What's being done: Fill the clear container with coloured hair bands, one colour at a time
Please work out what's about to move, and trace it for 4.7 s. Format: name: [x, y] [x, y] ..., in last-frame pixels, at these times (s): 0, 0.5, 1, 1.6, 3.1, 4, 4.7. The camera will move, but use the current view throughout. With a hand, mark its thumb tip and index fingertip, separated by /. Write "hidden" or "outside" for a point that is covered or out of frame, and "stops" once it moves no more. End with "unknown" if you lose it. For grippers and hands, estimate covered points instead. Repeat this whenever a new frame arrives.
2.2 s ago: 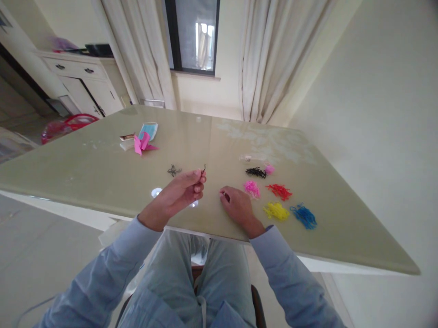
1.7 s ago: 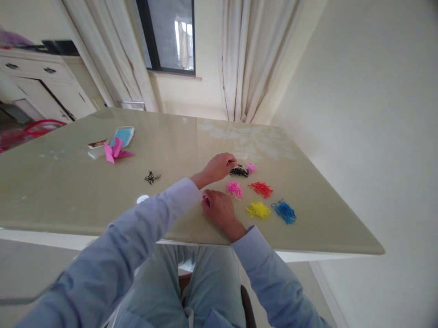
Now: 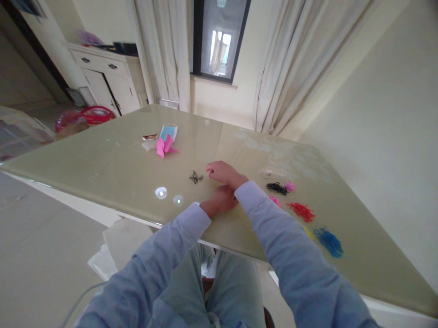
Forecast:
black hair band: hidden [203, 178] [219, 180] [256, 187] hidden hidden hidden
right hand: [212, 173]/[205, 174] [208, 176]/[205, 178] [222, 181]/[222, 181] [257, 190]/[256, 196] [241, 206]/[238, 205] stops

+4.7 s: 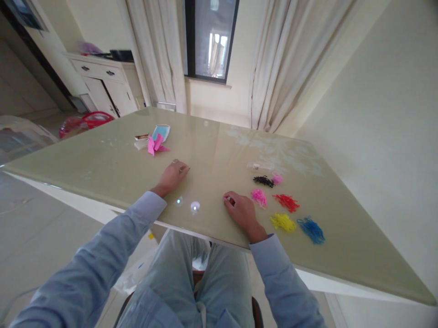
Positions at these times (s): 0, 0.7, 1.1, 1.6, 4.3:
black hair band: hidden [223, 177] [253, 172] [261, 176] hidden
left hand: [188, 168]/[187, 172] [226, 177]/[221, 181] [253, 169]/[250, 174] [257, 174]/[258, 179] [221, 192]/[228, 185]
right hand: [226, 199]/[224, 199] [226, 199]/[224, 198] [225, 199]/[225, 199] [226, 198]/[227, 201] [187, 168]/[188, 172]

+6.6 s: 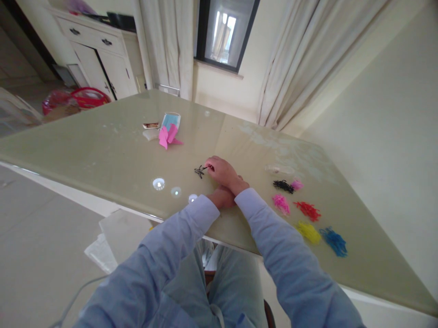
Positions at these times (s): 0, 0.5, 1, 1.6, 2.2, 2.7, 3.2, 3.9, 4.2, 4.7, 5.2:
black hair band: [205, 168] [203, 167] [210, 160] [266, 178] [318, 189] [292, 186] hidden hidden hidden hidden hidden
right hand: [209, 168]/[205, 169] [207, 167]/[204, 170] [215, 162]/[216, 162] [269, 183]/[271, 184] [322, 193]/[321, 194] [295, 188]/[294, 190] [299, 189]/[295, 191] [246, 205]/[243, 206] stops

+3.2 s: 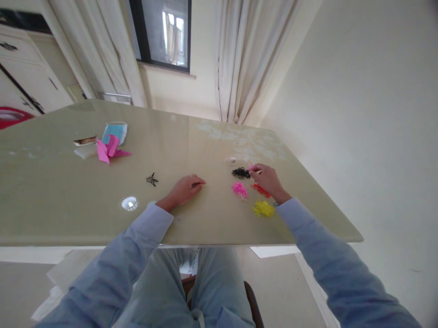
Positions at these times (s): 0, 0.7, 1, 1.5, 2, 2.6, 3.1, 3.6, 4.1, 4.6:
black hair band: hidden hidden hidden hidden [147, 174] [206, 188] [223, 179] [239, 166] [243, 167] hidden
left hand: [202, 184]/[205, 186] [173, 189]/[178, 187] [141, 183]/[144, 178] [145, 179]/[147, 182] [145, 177]/[144, 181] [211, 191]/[206, 198] [227, 181]/[222, 189] [235, 163]/[236, 167] [242, 166]/[241, 170] [203, 179]/[205, 180]
right hand: [251, 173]/[249, 174] [205, 200]/[202, 202] [206, 201]/[203, 202] [206, 201]/[203, 203] [206, 201]/[203, 203] [206, 201]/[203, 202] [205, 201]/[204, 202] [204, 202]/[203, 199] [204, 201]/[203, 199] [206, 199]/[203, 200]

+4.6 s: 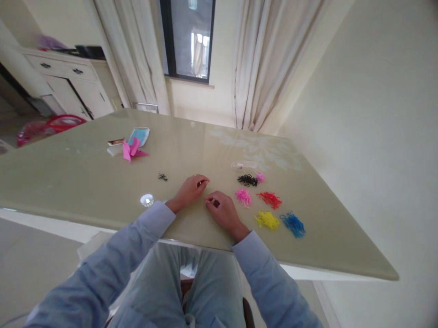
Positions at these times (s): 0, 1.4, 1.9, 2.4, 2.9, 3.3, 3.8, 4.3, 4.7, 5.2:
black hair band: hidden [165, 178] [166, 178] [168, 170] [209, 181] [224, 185] [253, 174] hidden hidden hidden
left hand: [207, 182]/[210, 184] [200, 197]/[205, 197] [199, 199]/[206, 196] [200, 199]/[204, 197] [200, 197]/[204, 198] [199, 195]/[204, 196] [200, 195]/[204, 196] [200, 194]/[204, 195] [198, 192]/[202, 192] [175, 183]/[179, 181]
right hand: [208, 202]/[204, 202] [169, 178]/[167, 182] [169, 178]/[167, 181] [170, 172]/[171, 172] [206, 184]/[211, 183] [222, 191]/[226, 188] [252, 178]/[254, 178] [248, 183]/[246, 182] [209, 201]/[204, 201] [203, 197]/[199, 198]

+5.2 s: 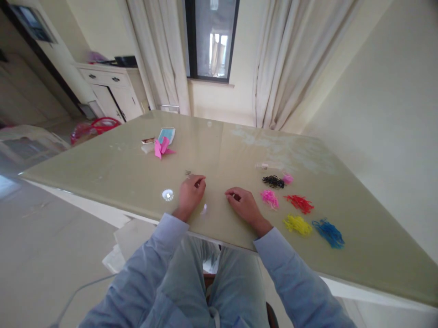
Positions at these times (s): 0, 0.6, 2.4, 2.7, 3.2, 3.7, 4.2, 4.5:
black hair band: hidden hidden [270, 176] [283, 176] [280, 178] hidden hidden hidden
left hand: [202, 180]/[205, 179] [185, 173]/[186, 174] [273, 177]/[268, 183] [280, 176]/[278, 180] [278, 177]/[276, 180] [254, 172]/[255, 175] [215, 193]/[216, 196] [218, 202]/[219, 204]
right hand: [228, 196]/[224, 196] [228, 196]/[224, 197] [225, 197]/[222, 195] [225, 201]/[224, 202] [224, 197]/[219, 192] [231, 197]/[226, 198] [229, 191]/[226, 191] [207, 177]/[203, 174]

